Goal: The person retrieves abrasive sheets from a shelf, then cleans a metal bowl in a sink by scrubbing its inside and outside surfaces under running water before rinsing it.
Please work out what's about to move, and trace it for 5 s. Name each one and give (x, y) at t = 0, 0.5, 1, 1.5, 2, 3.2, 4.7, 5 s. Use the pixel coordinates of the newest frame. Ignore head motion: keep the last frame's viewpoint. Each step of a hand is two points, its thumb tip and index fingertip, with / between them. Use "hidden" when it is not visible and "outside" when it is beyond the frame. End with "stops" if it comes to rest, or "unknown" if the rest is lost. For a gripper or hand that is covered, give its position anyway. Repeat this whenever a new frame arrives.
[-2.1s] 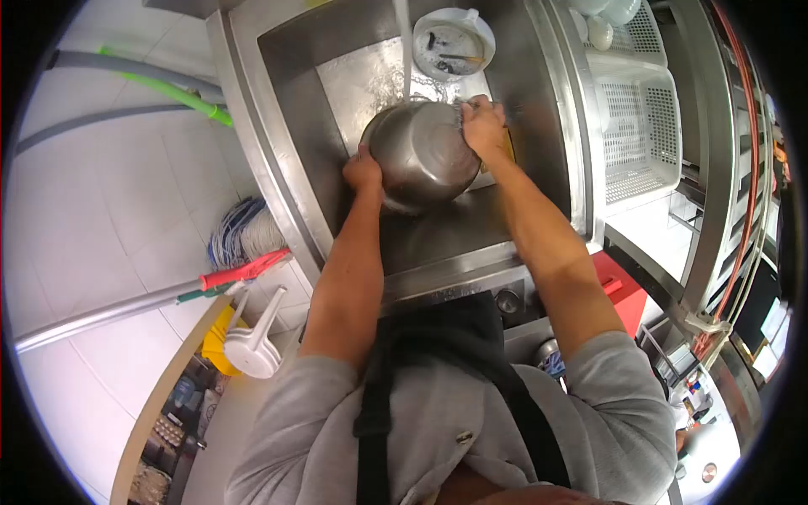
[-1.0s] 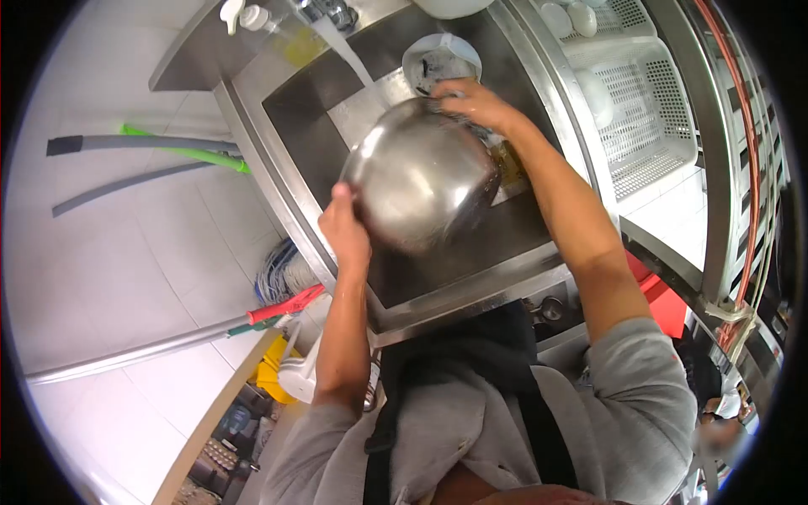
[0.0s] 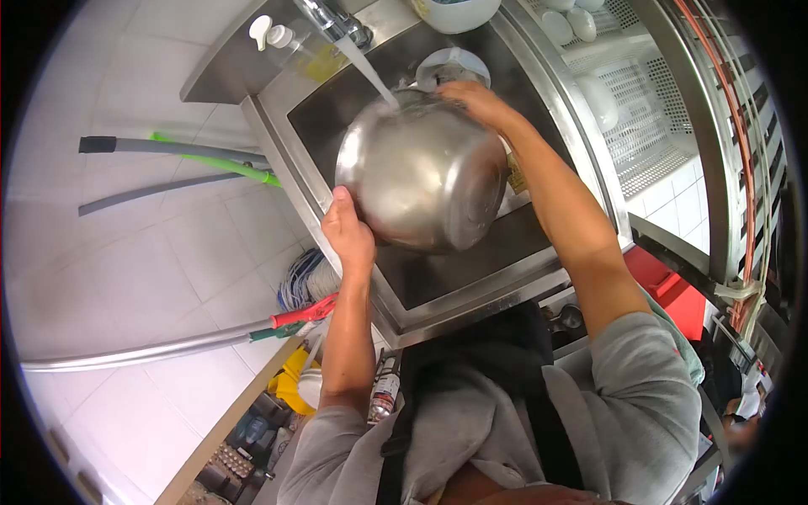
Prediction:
steel wool scrubber: (447, 96) (435, 136) (427, 185) (429, 137) (425, 158) (452, 185) (464, 104) (437, 124)
left hand: (342, 188)/(364, 195) (393, 178)/(404, 189) (383, 194)/(395, 198) (381, 184)/(398, 193) (378, 181)/(390, 182) (380, 182)/(392, 186) (352, 197)/(375, 193) (372, 184)/(389, 195)
right hand: (439, 102)/(431, 94) (439, 128)/(441, 119) (426, 178)/(426, 173) (425, 149)/(419, 138) (419, 164)/(419, 154) (451, 191)/(447, 183) (471, 90)/(472, 80) (444, 121)/(442, 105)

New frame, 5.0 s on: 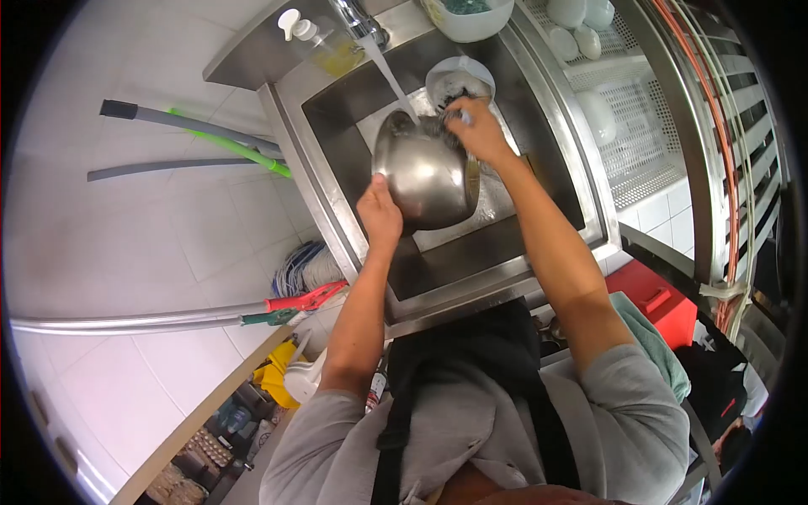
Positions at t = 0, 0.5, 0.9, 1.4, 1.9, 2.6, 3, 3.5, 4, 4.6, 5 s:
stainless steel bowl: (424, 172) (445, 194) (435, 182) (445, 187) (431, 177) (405, 164) (411, 170) (413, 156) (428, 157) (427, 130) (441, 124)
steel wool scrubber: (442, 125) (463, 132) (473, 121) (473, 124) (439, 165) (408, 134) (423, 162) (439, 194) (487, 202) stops
left hand: (377, 175)/(392, 188) (383, 192)/(386, 212) (357, 191)/(375, 194) (380, 194)/(384, 216) (394, 176)/(401, 197) (354, 166)/(371, 160) (338, 183)/(362, 176) (353, 161)/(383, 157) (397, 196)/(415, 185) (360, 140)/(360, 130) (401, 96)/(376, 75)
right hand: (449, 122)/(448, 108) (458, 129)/(449, 123) (466, 114)/(458, 103) (465, 120)/(460, 115) (446, 157)/(448, 142) (408, 140)/(406, 115) (461, 109)/(455, 116) (440, 203)/(437, 187) (491, 141)/(472, 140) (474, 101)/(477, 119) (478, 85)/(483, 101)

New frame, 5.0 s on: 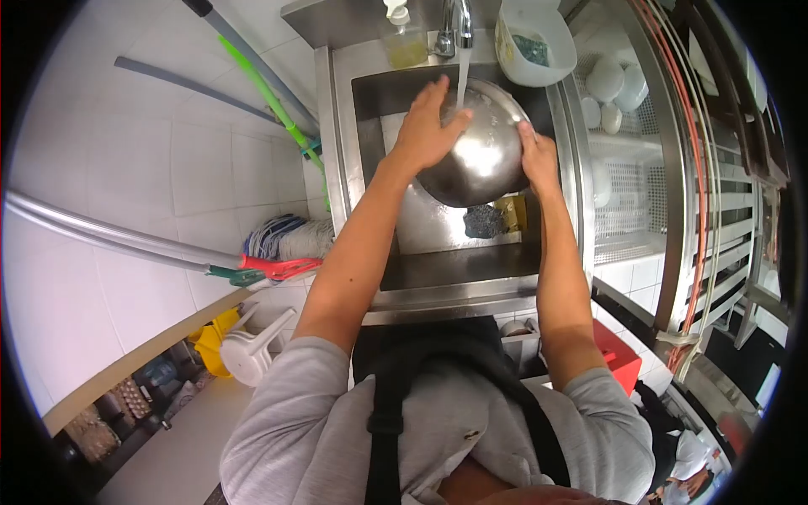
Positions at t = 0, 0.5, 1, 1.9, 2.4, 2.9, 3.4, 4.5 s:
stainless steel bowl: (475, 144) (446, 159) (402, 152) (372, 164) (436, 189) stops
steel wool scrubber: (484, 221) (484, 221) (484, 221) (484, 221) (482, 219) (488, 193) (459, 172) (464, 164)
green scouring sponge: hidden hidden hidden hidden (476, 231) (481, 208) (493, 207) (493, 207)
left hand: (462, 108)/(443, 82) (408, 133)/(403, 155) (350, 188)/(375, 191) (316, 203)/(340, 209) (409, 186)/(413, 200) (424, 193)/(428, 194) (432, 185)/(430, 197) (431, 178)/(428, 191)
right hand: (520, 123)/(515, 138) (453, 106)/(450, 87) (518, 145)/(510, 125) (487, 153)/(485, 147) (489, 216)/(496, 206) (492, 196)/(498, 194) (458, 169)/(459, 167) (459, 166)/(461, 163)

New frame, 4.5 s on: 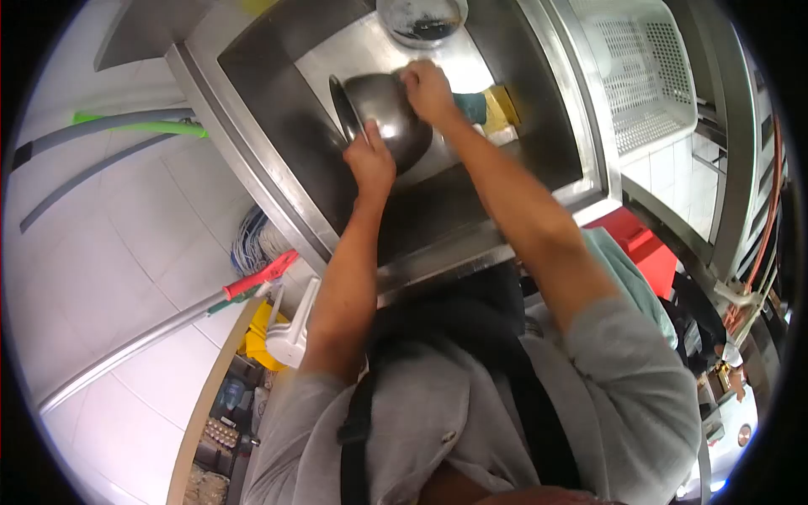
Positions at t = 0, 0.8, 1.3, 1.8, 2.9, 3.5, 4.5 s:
stainless steel bowl: (381, 122) (335, 117) (341, 133) (354, 97) (367, 123) (344, 64) (358, 93)
steel wool scrubber: (407, 78) (358, 113) (359, 107) (360, 100) (475, 93) stops
left hand: (369, 116)/(374, 130) (274, 142)/(318, 125) (253, 158)/(286, 139) (269, 123)/(309, 96) (289, 135)/(338, 146) (274, 131)/(300, 101) (340, 66)/(343, 56)
right hand: (403, 81)/(404, 76) (362, 138)/(340, 109) (424, 58)/(411, 54) (354, 169)/(337, 121) (296, 3)/outside outside outside

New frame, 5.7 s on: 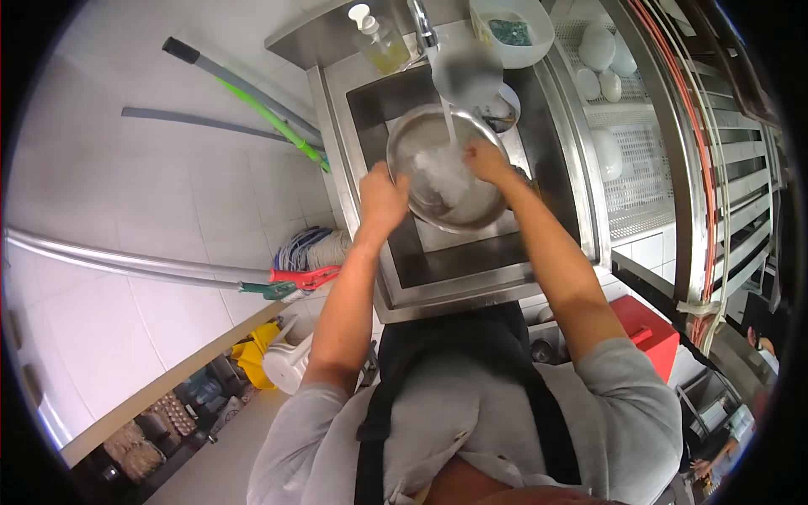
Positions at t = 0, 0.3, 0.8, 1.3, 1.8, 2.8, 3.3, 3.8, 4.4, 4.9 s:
stainless steel bowl: (447, 168) (440, 171) (428, 168) (445, 207) (453, 181) (437, 162) (450, 153) (459, 155) (462, 167) (454, 168)
steel wool scrubber: (520, 178) (520, 178) (520, 178) (520, 178) (520, 178) (457, 182) hidden hidden (451, 199) (450, 207)
left hand: (400, 172)/(392, 181) (399, 167)/(390, 175) (436, 135)/(434, 147) (430, 59)/(429, 54) (420, 181)/(411, 153) (434, 170)/(449, 145) (441, 165)/(458, 140) (450, 167)/(470, 143) (431, 149)/(435, 129) (425, 175)/(412, 157)
right hand: (465, 159)/(468, 147) (442, 184)/(441, 179) (438, 167)/(440, 172) (460, 186)/(463, 193) (485, 187)/(485, 175) (454, 195)/(450, 191) (439, 193)/(437, 181) (455, 185)/(451, 171) (458, 218)/(446, 196) (460, 220)/(450, 204)

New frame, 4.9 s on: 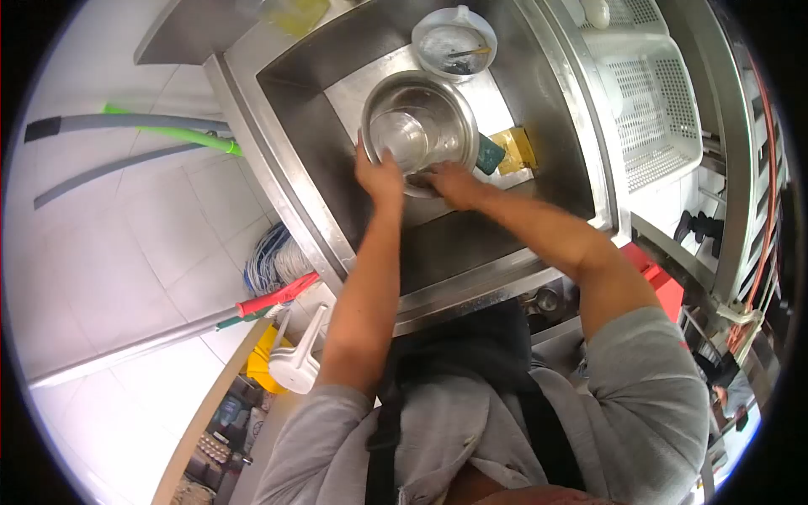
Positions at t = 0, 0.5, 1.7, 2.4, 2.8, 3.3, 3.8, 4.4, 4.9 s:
stainless steel bowl: (419, 133) (402, 126) (404, 122) (418, 131) (430, 129) (438, 131) (431, 135) stops
steel wool scrubber: (423, 179) (406, 178) hidden (409, 174) (435, 95) (399, 108) (380, 134) (421, 179) (387, 149)
left hand: (384, 150)/(363, 130) (380, 119)/(384, 88) (371, 119)/(368, 90) (373, 134)/(365, 110) (382, 133)/(378, 108) (383, 126)/(383, 130) (390, 154)/(380, 143) (380, 149)/(370, 126) (398, 172)/(378, 157)
right hand: (438, 193)/(423, 176) (397, 173)/(390, 175) (382, 165)/(381, 158) (415, 165)/(409, 162) (437, 113)/(430, 105) (391, 115)/(393, 107) (394, 135)/(391, 122) (425, 184)/(421, 184) (396, 152)/(391, 142)

